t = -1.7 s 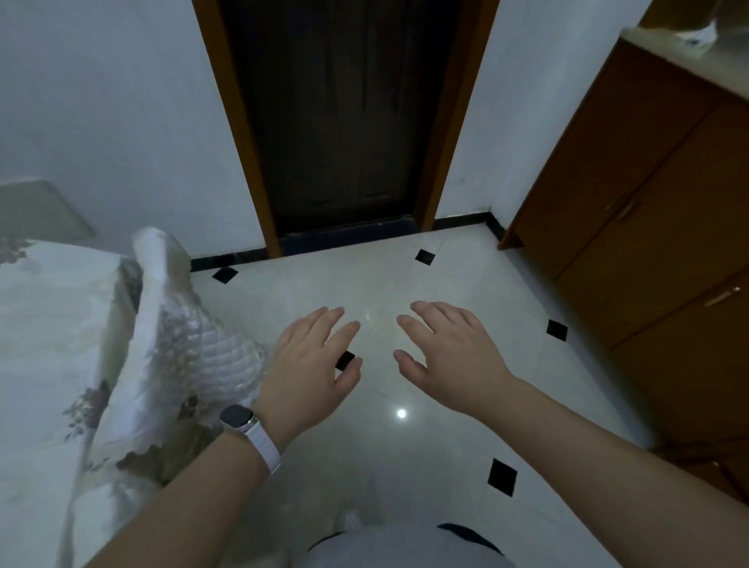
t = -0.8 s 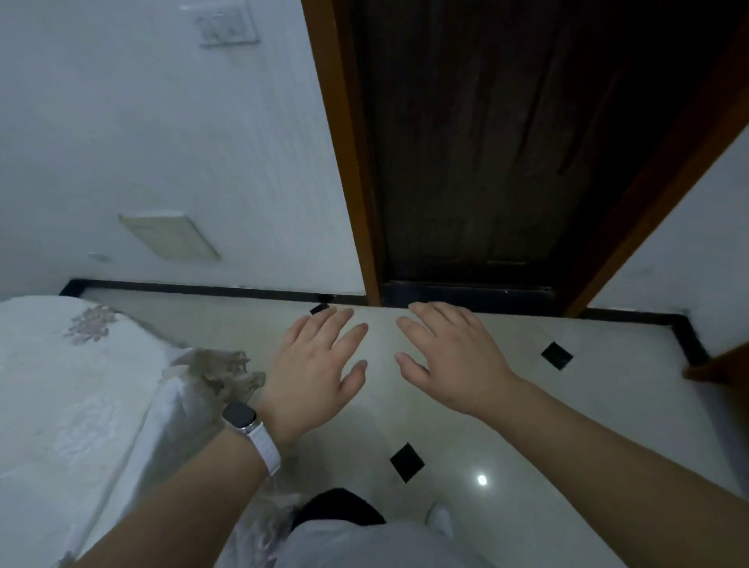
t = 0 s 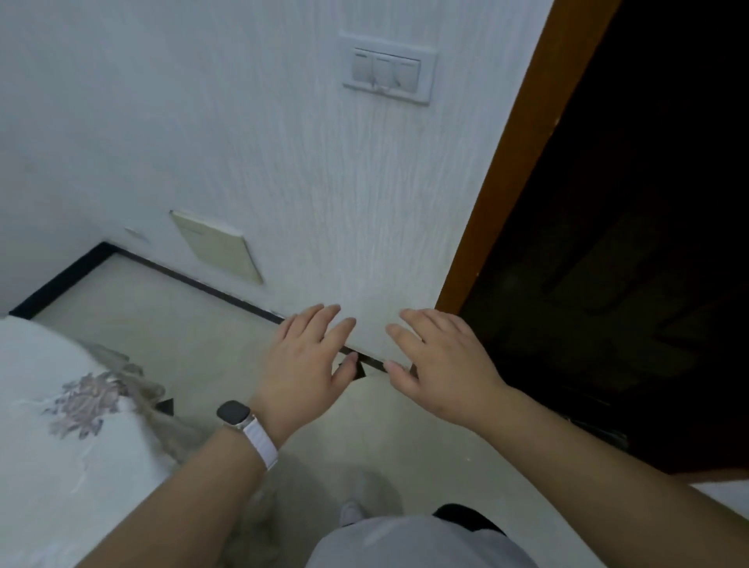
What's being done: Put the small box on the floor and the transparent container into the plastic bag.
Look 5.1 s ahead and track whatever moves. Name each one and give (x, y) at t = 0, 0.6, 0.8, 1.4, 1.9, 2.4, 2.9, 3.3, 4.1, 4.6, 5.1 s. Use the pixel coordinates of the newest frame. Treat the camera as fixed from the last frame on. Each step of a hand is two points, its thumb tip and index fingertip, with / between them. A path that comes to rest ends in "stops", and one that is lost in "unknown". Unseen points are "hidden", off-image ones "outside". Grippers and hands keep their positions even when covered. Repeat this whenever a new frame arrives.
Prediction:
left hand: (349, 356)/(344, 326) (238, 244)/(221, 231) (205, 237)/(188, 230) (33, 205)/(20, 203) outside outside outside outside outside outside outside
right hand: (393, 362)/(399, 334) (287, 221)/(285, 215) (250, 207)/(246, 201) (78, 174)/(80, 171) outside outside outside outside outside outside outside

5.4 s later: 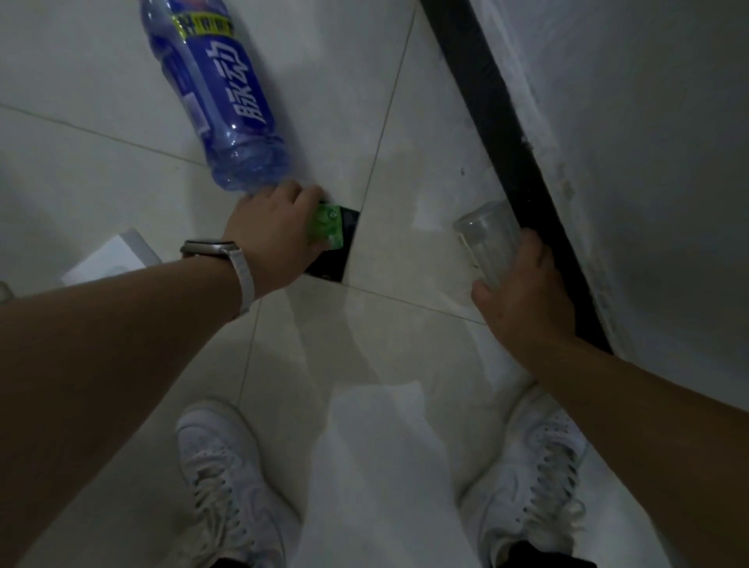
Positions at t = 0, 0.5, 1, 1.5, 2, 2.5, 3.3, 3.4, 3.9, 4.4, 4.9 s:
small green box: (326, 226) (320, 242) hidden hidden hidden hidden hidden hidden hidden hidden hidden
clear bottle with white cap: (495, 248) (497, 277) hidden hidden hidden hidden hidden hidden hidden hidden hidden
left hand: (322, 242)/(313, 197) (318, 250)/(302, 234) unknown
right hand: (478, 283)/(525, 230) (469, 327)/(529, 259) unknown

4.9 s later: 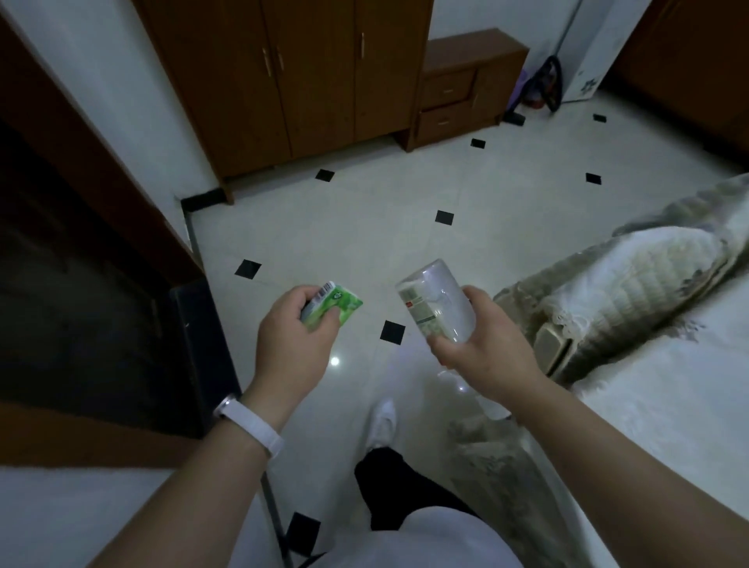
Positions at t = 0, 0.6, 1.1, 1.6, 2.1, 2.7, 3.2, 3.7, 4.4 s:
small green box: (331, 305) (340, 127) (400, 56) (499, 33) (633, 12) (735, 32) outside outside outside
clear bottle with white cap: (439, 307) (415, 121) (464, 65) (546, 52) (677, 36) outside outside outside outside
left hand: (335, 307)/(334, 299) (342, 118)/(342, 110) (402, 50)/(402, 38) (501, 25)/(503, 14) (637, 5)/outside (741, 21)/(748, 9) outside outside outside
right hand: (430, 339)/(447, 298) (409, 139)/(423, 125) (457, 82)/(473, 71) (532, 61)/(563, 62) (659, 47)/(683, 47) outside outside outside outside

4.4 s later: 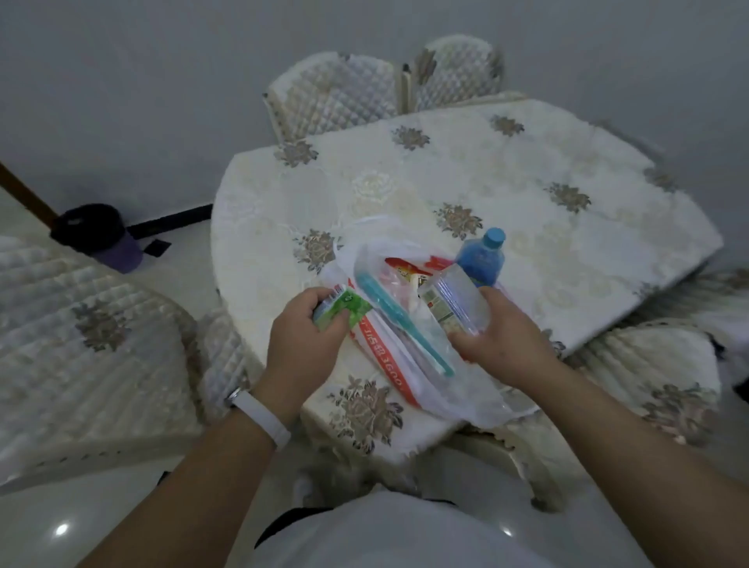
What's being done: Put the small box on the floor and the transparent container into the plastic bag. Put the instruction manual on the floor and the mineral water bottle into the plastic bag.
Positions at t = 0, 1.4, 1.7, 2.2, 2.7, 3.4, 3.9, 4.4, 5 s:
small green box: (342, 308) (411, 281) (410, 282) (411, 275) (400, 267) (400, 267) hidden hidden hidden
clear bottle with white cap: (455, 303) (445, 309) (496, 319) (490, 307) (464, 309) (464, 309) hidden hidden hidden
left hand: (345, 309)/(346, 305) (404, 272)/(409, 261) (399, 275)/(407, 262) (399, 271)/(410, 253) (406, 328)/(423, 305) outside outside outside outside
right hand: (448, 334)/(461, 305) (470, 313)/(464, 308) (456, 317)/(460, 313) (444, 316)/(446, 304) (450, 358)/(465, 354) outside outside outside outside

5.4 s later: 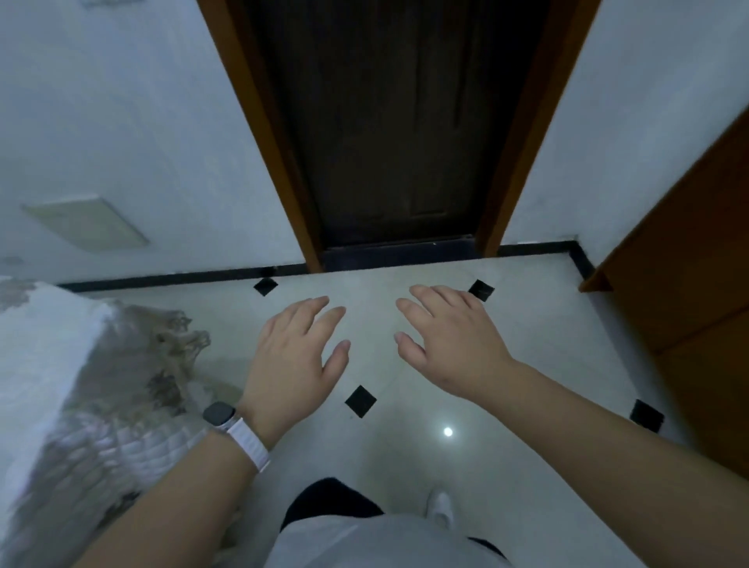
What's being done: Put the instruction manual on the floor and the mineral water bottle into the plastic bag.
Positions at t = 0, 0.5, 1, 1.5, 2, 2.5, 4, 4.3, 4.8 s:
left hand: (341, 342)/(334, 313) (239, 221)/(233, 209) (175, 154)/(168, 148) (126, 118)/(113, 117) (8, 159)/outside outside outside outside outside
right hand: (405, 334)/(409, 313) (276, 209)/(284, 204) (207, 135)/(212, 134) (141, 99)/(142, 106) (33, 131)/(36, 136) outside outside outside outside

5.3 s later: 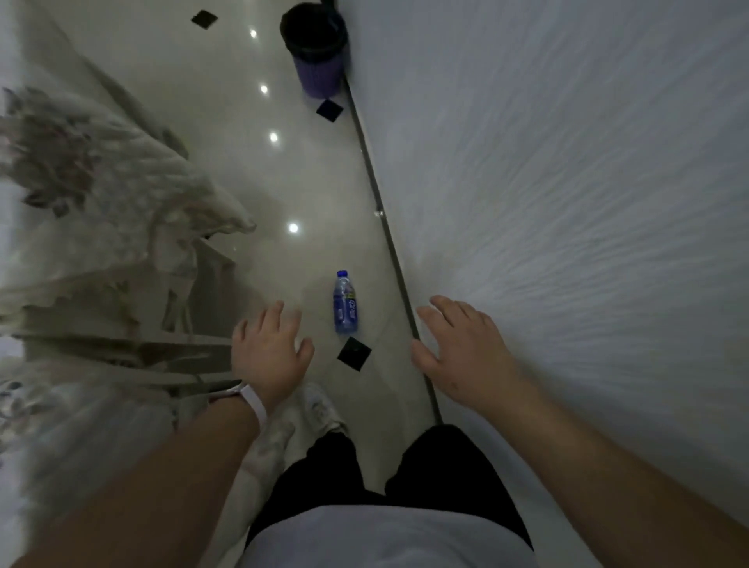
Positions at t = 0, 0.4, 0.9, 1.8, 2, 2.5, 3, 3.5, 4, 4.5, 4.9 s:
white square instruction manual: (288, 351) (288, 351) (288, 351) (301, 346) (302, 338) (291, 278) (235, 149) outside outside outside outside
blue-label water bottle with dark blue cap: (345, 303) (345, 303) (345, 303) (338, 304) (331, 298) (326, 234) (293, 104) outside outside outside outside
left hand: (306, 346)/(294, 327) (289, 329)/(277, 325) (297, 350)/(286, 349) (304, 342)/(289, 341) (302, 335)/(293, 335) (288, 272)/(276, 272) (223, 134)/(209, 133) outside outside outside outside
right hand: (418, 345)/(427, 322) (351, 293)/(357, 283) (341, 317)/(345, 302) (331, 313)/(341, 295) (326, 310)/(331, 290) (319, 253)/(326, 221) (281, 135)/(292, 66) outside outside outside outside

